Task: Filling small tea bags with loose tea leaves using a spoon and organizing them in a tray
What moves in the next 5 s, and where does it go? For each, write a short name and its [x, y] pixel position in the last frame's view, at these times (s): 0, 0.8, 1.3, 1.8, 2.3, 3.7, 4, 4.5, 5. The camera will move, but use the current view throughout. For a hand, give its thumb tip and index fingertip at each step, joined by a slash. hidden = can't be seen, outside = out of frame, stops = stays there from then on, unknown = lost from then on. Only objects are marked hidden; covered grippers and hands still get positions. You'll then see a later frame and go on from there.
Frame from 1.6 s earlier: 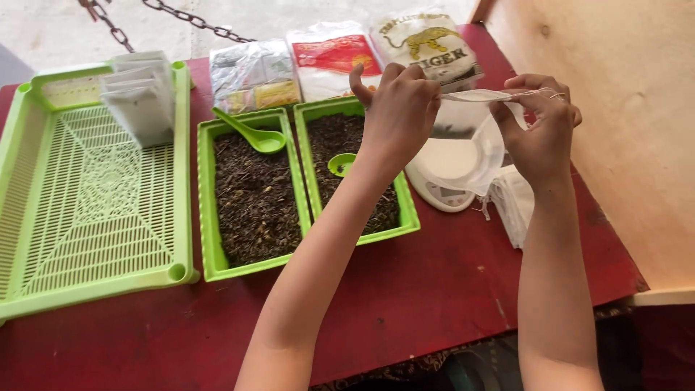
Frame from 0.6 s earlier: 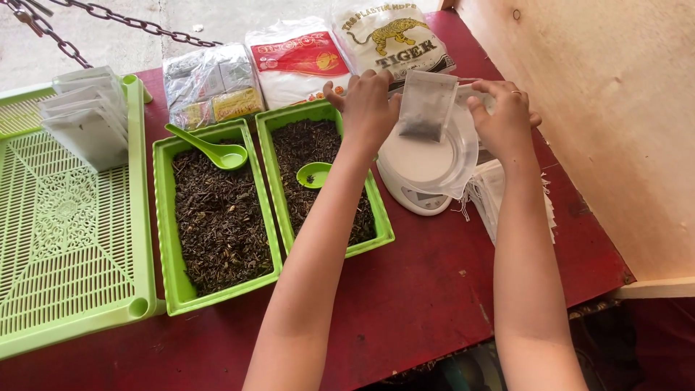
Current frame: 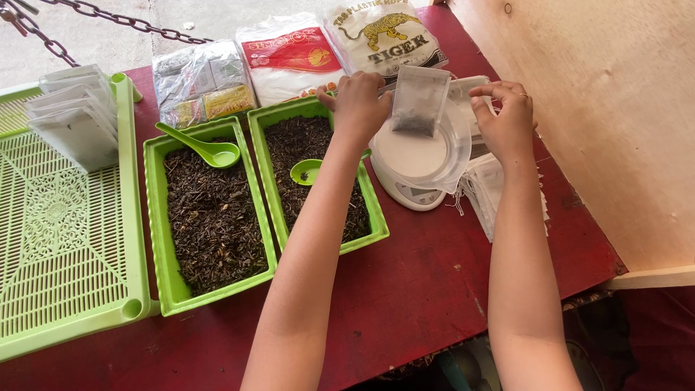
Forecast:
filled white tea bag: [419, 101] [425, 100] [388, 70] [164, 122] [29, 158] [74, 155] stops
left hand: [385, 95]/[385, 95] [398, 82]/[403, 84] [356, 61]/[356, 60] [128, 122]/[120, 123] outside [96, 123]/[94, 125] [244, 85]/[241, 85] [428, 81]/[423, 86] [476, 105]/[465, 103]
right hand: [477, 101]/[468, 98] [449, 90]/[454, 87] [420, 52]/[423, 51] [186, 98]/[187, 92] [44, 137]/[50, 133] [147, 122]/[149, 120] [273, 81]/[275, 78] [462, 81]/[459, 78] [484, 114]/[494, 112]

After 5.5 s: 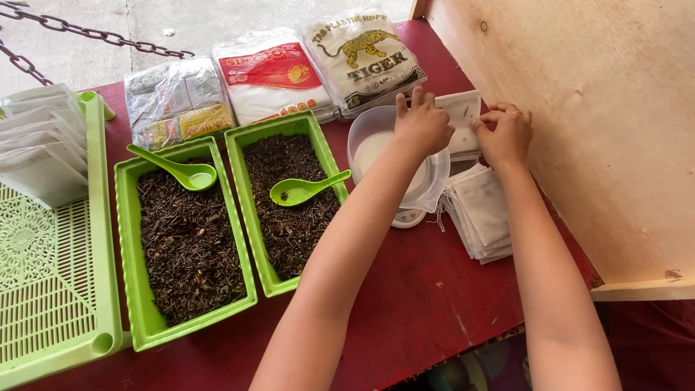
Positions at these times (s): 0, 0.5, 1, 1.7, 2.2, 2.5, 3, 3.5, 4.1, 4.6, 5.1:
white drawstring tea bag: [460, 119] [439, 84] [242, 114] [170, 149] [169, 197] [180, 207] [197, 207] [197, 206] [183, 206] [175, 201] [177, 211]
left hand: [451, 130]/[441, 124] [427, 109]/[416, 109] [228, 122]/[219, 107] [160, 147]/[160, 146] [143, 192]/[148, 193] [171, 200]/[175, 202] [199, 185]/[181, 170] [201, 181]/[158, 150] [168, 171]/[161, 174] [185, 180]/[176, 187] [194, 194]/[174, 183]
right hand: [473, 123]/[479, 122] [462, 73]/[468, 68] [262, 109]/[259, 100] [207, 151]/[212, 134] [207, 172]/[211, 168] [195, 201]/[194, 152] [205, 182]/[226, 181] [197, 186]/[227, 189] [192, 146]/[190, 157] [187, 182]/[183, 175] [193, 174]/[189, 169]

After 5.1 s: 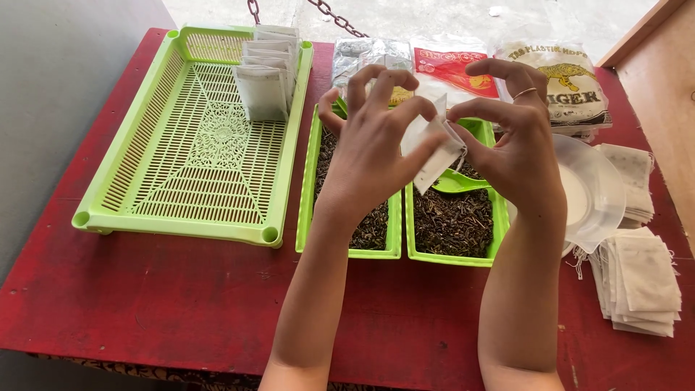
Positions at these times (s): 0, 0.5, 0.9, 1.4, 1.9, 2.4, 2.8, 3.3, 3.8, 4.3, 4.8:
white drawstring tea bag: [434, 147] [430, 136] [431, 133] [426, 132] [429, 123] [435, 132] [428, 130] [422, 138] [403, 144] [406, 146] [408, 148]
green plastic spoon: [464, 184] [464, 184] [464, 184] [464, 184] [464, 184] [464, 184] [464, 184] [464, 184] [464, 183] [468, 169] [442, 158]
left hand: [451, 138]/[430, 125] [425, 130]/[408, 128] [428, 133]/[418, 129] [433, 130]/[420, 129] [439, 135]/[423, 123] [425, 153]/[417, 138] [417, 172]/[405, 92] [414, 155]/[410, 136] [385, 169]/[382, 152] [385, 158]/[384, 153] [387, 159]/[388, 149]
right hand: [444, 124]/[446, 119] [453, 121]/[460, 114] [437, 147]/[443, 108] [438, 132]/[442, 117] [447, 127]/[453, 119] [469, 132]/[477, 121] [462, 127]/[469, 118] [446, 143]/[446, 111] [498, 186]/[502, 175] [494, 166]/[499, 158] [443, 144]/[448, 140]

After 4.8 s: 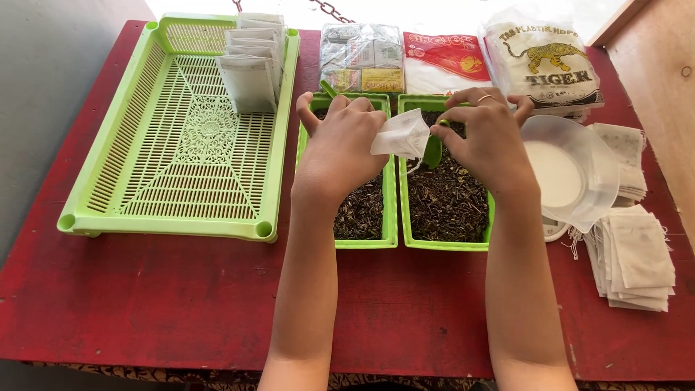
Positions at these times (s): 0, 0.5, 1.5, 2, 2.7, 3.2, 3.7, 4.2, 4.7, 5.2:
white drawstring tea bag: [401, 135] [401, 137] [398, 140] [399, 140] [400, 142] [401, 143] [403, 144] [405, 149] [404, 149] [419, 144]
green plastic spoon: [435, 144] [463, 151] [452, 150] [460, 160] [444, 174] [447, 140] [452, 162] [475, 144] [499, 126] [487, 122]
left hand: [380, 147]/[381, 137] [385, 147]/[382, 145] [378, 151]/[379, 146] [377, 152]/[379, 146] [376, 155]/[380, 148] [377, 155]/[381, 148] [380, 159]/[381, 150] [377, 160]/[381, 157] [371, 159]/[377, 159] [410, 163]/[399, 154]
right hand: [436, 130]/[440, 126] [480, 154]/[473, 140] [459, 134]/[470, 135] [488, 166]/[482, 155] [446, 161]/[457, 166] [452, 137]/[460, 132] [461, 147]/[460, 152] [497, 125]/[498, 122] [553, 94]/[543, 103] [535, 102]/[529, 105]

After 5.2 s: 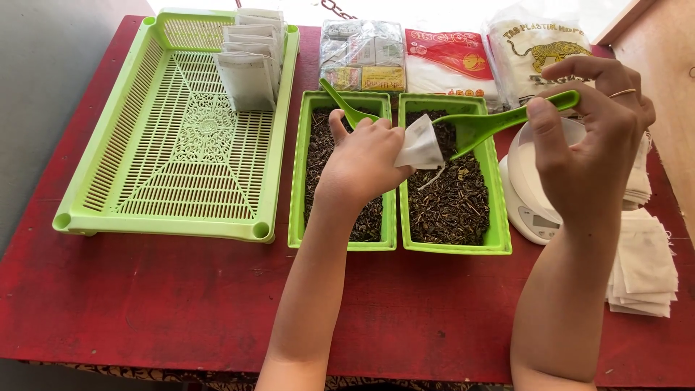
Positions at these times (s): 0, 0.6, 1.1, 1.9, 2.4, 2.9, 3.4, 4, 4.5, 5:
white drawstring tea bag: [419, 146] [418, 121] [397, 108] [422, 118] [449, 117] [438, 98] [445, 76] [444, 78] [455, 107] [469, 117]
green plastic spoon: [489, 124] [483, 101] [479, 144] [449, 176] stops
left hand: [410, 165]/[399, 155] [425, 143]/[409, 127] [397, 130]/[380, 116] [419, 138]/[406, 119] [440, 172]/[421, 107] [423, 132]/[411, 143] [421, 135]/[413, 136] [434, 138]/[408, 134] [439, 119]/[430, 133] [447, 139]/[444, 130]
right hand: [539, 104]/[532, 108] [531, 118]/[523, 102] [504, 121]/[515, 124] [444, 150]/[454, 127] [481, 104]/[485, 103] [446, 138]/[448, 112] [449, 126]/[451, 108] [450, 128]/[449, 112] [451, 133]/[456, 110] [454, 129]/[462, 109]

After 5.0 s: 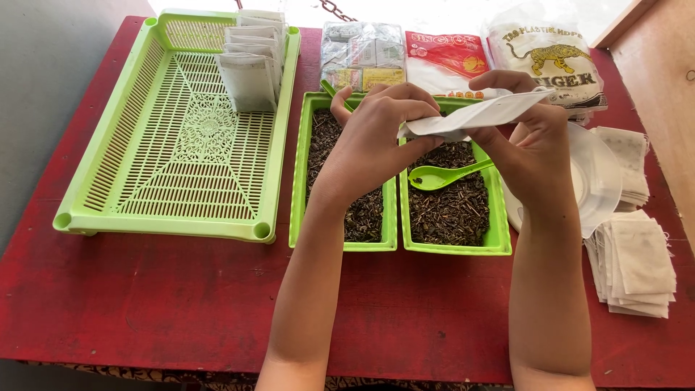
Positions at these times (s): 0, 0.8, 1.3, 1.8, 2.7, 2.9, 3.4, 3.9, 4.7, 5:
white drawstring tea bag: [469, 117] [463, 106] [471, 111] [455, 138] [439, 143] [427, 126] [432, 144] [437, 132] [435, 143] [441, 137]
left hand: [447, 139]/[444, 130] [446, 135]/[446, 116] [445, 140]/[419, 143] [451, 120]/[443, 119] [439, 125]/[430, 119] [419, 118]/[415, 121] [435, 128]/[428, 133] [442, 123]/[416, 101] [437, 123]/[435, 119] [435, 126]/[425, 112]
right hand: [454, 129]/[462, 109] [462, 122]/[463, 107] [481, 121]/[486, 92] [465, 127]/[471, 124] [475, 108]/[472, 101] [498, 90]/[517, 77] [441, 131]/[444, 127] [445, 119]/[468, 131] [447, 122]/[451, 111] [458, 121]/[476, 117]

